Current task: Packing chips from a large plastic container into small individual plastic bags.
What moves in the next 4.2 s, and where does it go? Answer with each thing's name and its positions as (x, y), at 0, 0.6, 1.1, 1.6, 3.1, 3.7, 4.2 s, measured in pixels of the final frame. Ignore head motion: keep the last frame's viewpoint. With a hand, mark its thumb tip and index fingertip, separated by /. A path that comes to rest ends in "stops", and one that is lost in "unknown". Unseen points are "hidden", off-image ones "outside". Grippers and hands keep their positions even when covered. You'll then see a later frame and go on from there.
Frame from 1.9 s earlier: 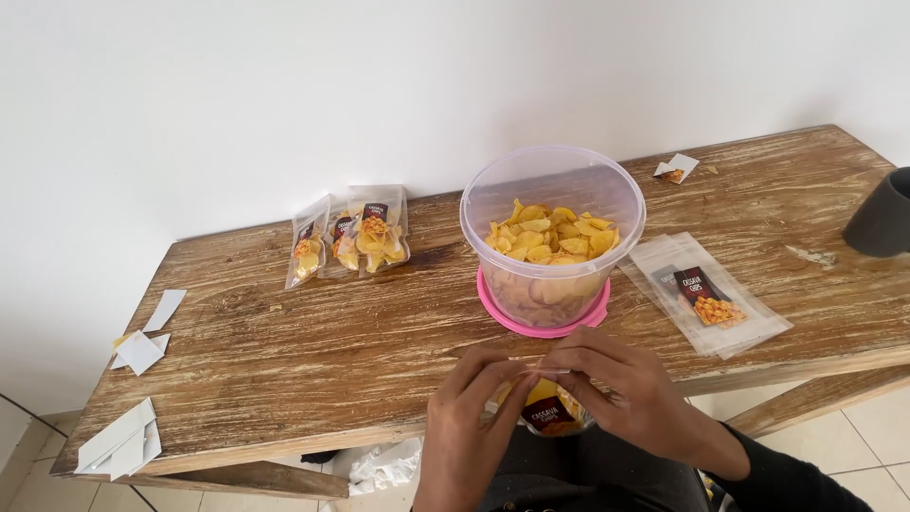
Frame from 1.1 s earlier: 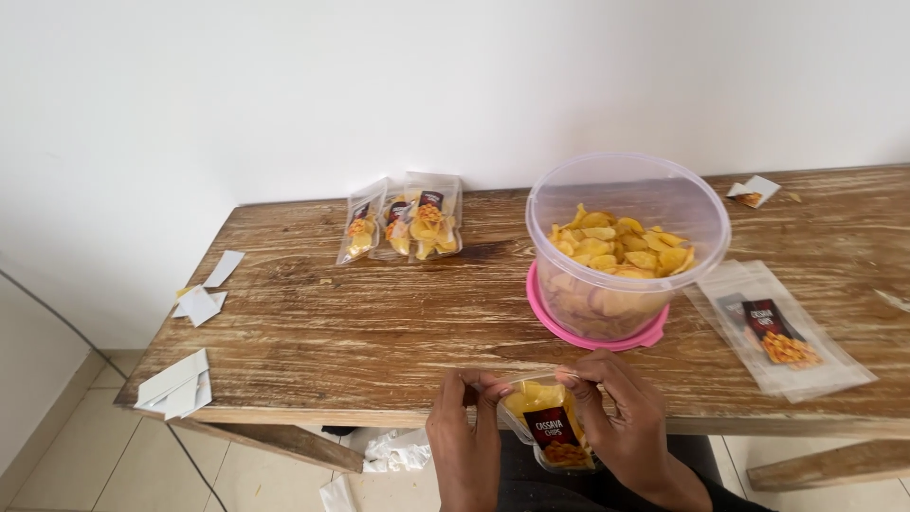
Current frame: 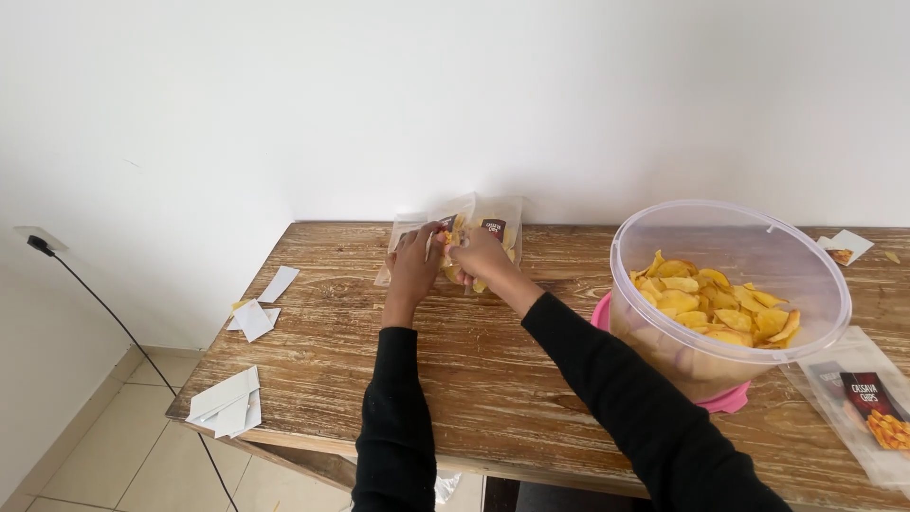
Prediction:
clear zip bag with cassava chips label: (872, 408) (872, 408) (855, 390) outside (850, 423) (812, 422) (803, 422)
left hand: (443, 236)/(442, 227) (680, 415)/(680, 383) (834, 439)/(830, 380) (869, 407)/(847, 365) (809, 497)/(844, 461) (763, 505)/(743, 500) (760, 466)/(742, 508)
right hand: (445, 250)/(464, 243) (694, 416)/(670, 401) (860, 402)/(896, 393) outside (833, 492)/(809, 479) (807, 503)/outside (840, 491)/(839, 511)

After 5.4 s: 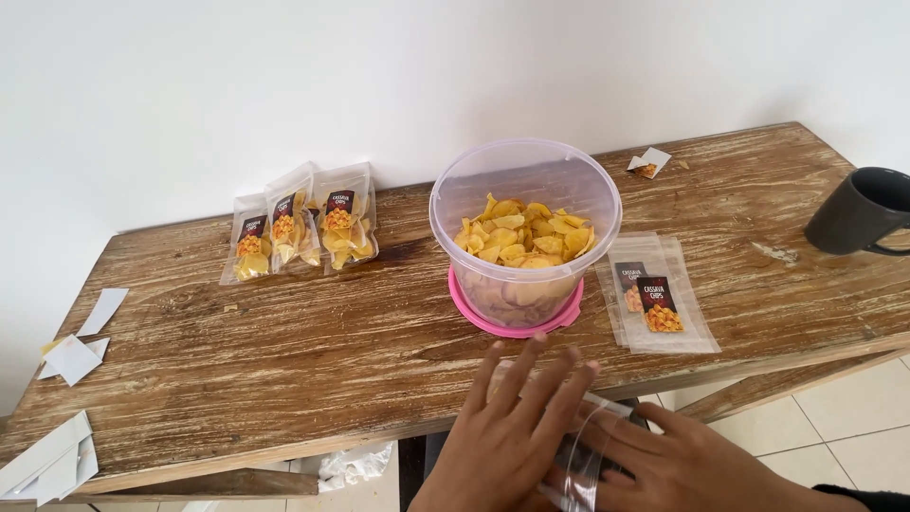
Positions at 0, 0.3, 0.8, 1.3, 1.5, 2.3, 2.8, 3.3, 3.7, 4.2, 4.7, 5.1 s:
clear zip bag with cassava chips label: (562, 438) (524, 382) (443, 129) (441, 159) (435, 191) (422, 202) (447, 201) (451, 201) (444, 151) (441, 176) (437, 196) (444, 194)
handful of yellow chips: hidden hidden hidden (543, 239) (550, 204) (563, 142) (558, 163) (539, 177) hidden hidden hidden hidden
handful of yellow chips: hidden hidden hidden hidden hidden hidden hidden hidden hidden (528, 219) (549, 94) (508, 118)
left hand: (564, 423)/(590, 371) (584, 439)/(558, 345) (487, 182)/(448, 69) (483, 197)/(465, 108) (480, 224)/(467, 144) (503, 230)/(474, 131) (530, 238)/(502, 127) (550, 221)/(507, 136) (504, 145)/(451, 85) (494, 187)/(449, 124) (515, 209)/(470, 123) (535, 190)/(478, 110)
right hand: (597, 479)/(578, 468) (607, 455)/(566, 425) (540, 269)/(516, 240) (545, 248)/(533, 228) (569, 202)/(553, 190) (592, 128)/(583, 121) (560, 154)/(546, 151) (550, 177)/(531, 173) (538, 147)/(532, 146) (529, 239)/(515, 226) (537, 82)/(542, 63) (512, 104)/(516, 53)

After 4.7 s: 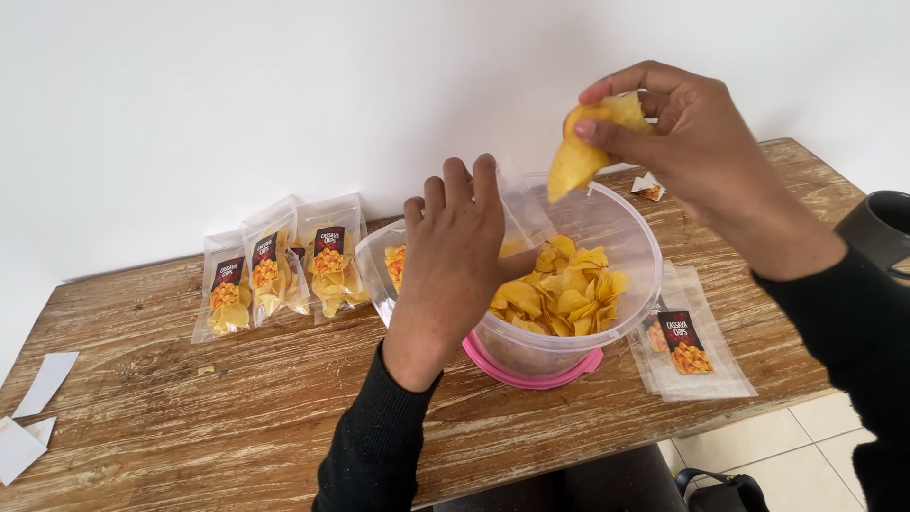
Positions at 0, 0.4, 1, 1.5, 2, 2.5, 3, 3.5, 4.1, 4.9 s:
clear zip bag with cassava chips label: (448, 249) (458, 249) (466, 230) (469, 222) (433, 242) (441, 238) (451, 238) (464, 223) (441, 239) (471, 239)
handful of yellow chips: (590, 142) (543, 170) (512, 187) hidden hidden hidden hidden hidden hidden hidden
small pinch of yellow chips: hidden hidden hidden hidden hidden hidden (558, 240) (501, 220) hidden hidden
left hand: (537, 260)/(487, 168) (562, 240)/(497, 154) (563, 227)/(503, 142) (542, 249)/(506, 146) (499, 207)/(435, 152) (508, 209)/(442, 154) (522, 228)/(459, 162) (554, 252)/(509, 146) (510, 222)/(436, 161) (551, 236)/(457, 159)
right hand: (578, 130)/(580, 106) (553, 159)/(549, 95) (550, 178)/(517, 179) (581, 207)/(507, 213) (527, 276)/(506, 254) (550, 314)/(540, 281) (557, 245)/(560, 247) (521, 201)/(514, 215) (554, 279)/(545, 282) (542, 168)/(510, 162)

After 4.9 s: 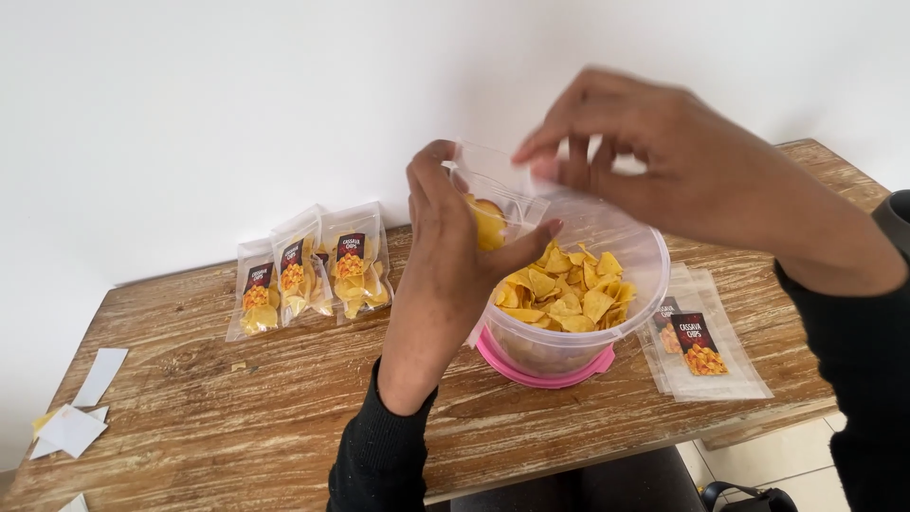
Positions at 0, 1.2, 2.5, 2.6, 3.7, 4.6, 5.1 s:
clear zip bag with cassava chips label: (483, 235) (561, 475) outside outside (420, 236) (422, 263) (422, 263)
left hand: (556, 231)/(469, 162) (582, 452)/(570, 445) (511, 507)/(508, 497) (473, 511)/(487, 505) (351, 246)/(332, 216) (686, 386)/(700, 356) (698, 394)/(673, 348)
right hand: (544, 167)/(517, 163) (609, 448)/(592, 433) (587, 490)/(586, 487) (575, 497)/(579, 497) (414, 241)/(446, 204) (707, 357)/(691, 333) (737, 344)/(741, 350)

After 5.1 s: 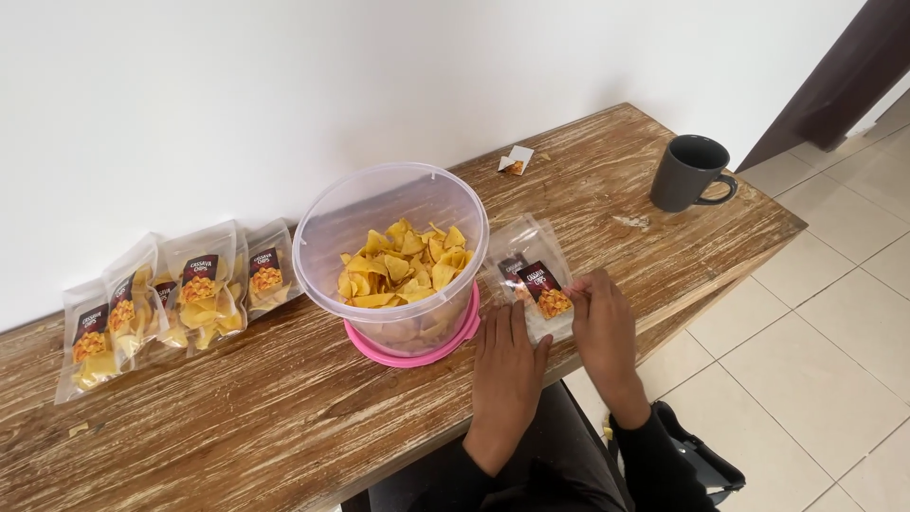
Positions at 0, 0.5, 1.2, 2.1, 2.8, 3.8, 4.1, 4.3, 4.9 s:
clear zip bag with cassava chips label: (545, 286) (555, 364) (543, 405) (550, 296) (543, 294) (530, 307) (522, 323) (547, 333) (523, 340)
left hand: (545, 338)/(520, 303) (526, 352)/(553, 334) (541, 386)/(515, 341) (573, 379)/(593, 337) (566, 380)/(583, 353) (577, 375)/(580, 344) (557, 370)/(555, 394) (534, 368)/(534, 404) (517, 386)/(508, 400)
right hand: (573, 288)/(576, 293) (603, 369)/(599, 363) (585, 379)/(567, 377) (583, 374)/(579, 350) (576, 385)/(576, 354) (567, 373)/(602, 346) (560, 372)/(564, 343) (579, 362)/(585, 342) (561, 414)/(543, 392)

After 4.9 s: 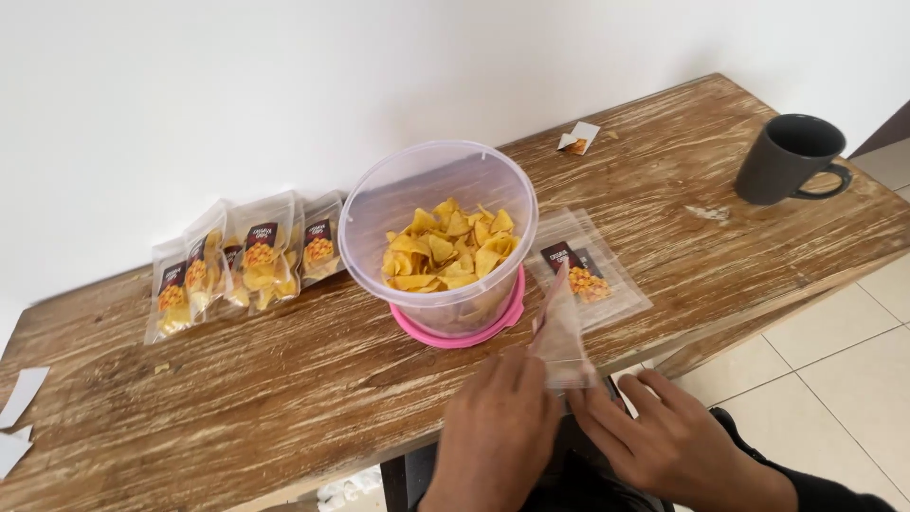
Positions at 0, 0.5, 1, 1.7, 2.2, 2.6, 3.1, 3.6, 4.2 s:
clear zip bag with cassava chips label: (560, 334) (495, 460) (271, 232) (305, 169) (334, 208) (373, 195) (374, 200) (369, 191) (336, 180)
handful of yellow chips: hidden hidden hidden hidden (448, 160) (461, 137) (454, 152) (413, 139) hidden
left hand: (548, 383)/(537, 396) (543, 450)/(560, 425) (345, 250)/(236, 151) (355, 202)/(284, 124) (399, 220)/(340, 141) (434, 207)/(382, 141) (444, 223)/(393, 138) (435, 202)/(371, 129) (392, 192)/(325, 130)
right hand: (593, 418)/(576, 392) outside/(532, 503) (458, 155)/(425, 168) (393, 279)/(399, 247) (451, 166)/(446, 143) (468, 144)/(455, 114) (463, 156)/(437, 149) (429, 140)/(424, 121) (460, 253)/(435, 205)

